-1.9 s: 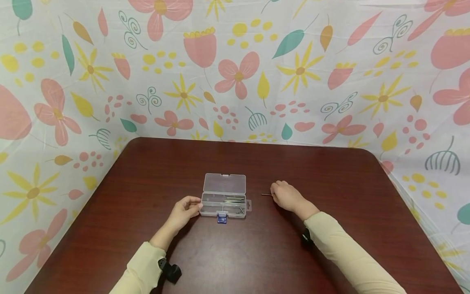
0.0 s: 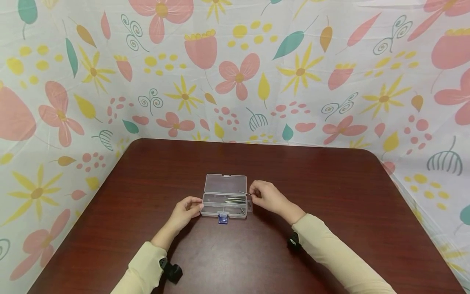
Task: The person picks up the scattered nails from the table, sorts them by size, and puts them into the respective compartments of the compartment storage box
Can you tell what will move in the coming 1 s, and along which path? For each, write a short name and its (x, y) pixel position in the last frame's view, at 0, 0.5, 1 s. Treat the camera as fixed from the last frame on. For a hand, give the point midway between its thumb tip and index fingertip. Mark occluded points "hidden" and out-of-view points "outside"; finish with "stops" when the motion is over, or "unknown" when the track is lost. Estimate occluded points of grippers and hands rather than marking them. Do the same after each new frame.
long silver nail: (246, 194) (238, 194) (233, 195)
right hand: (261, 195) (252, 196) (246, 195)

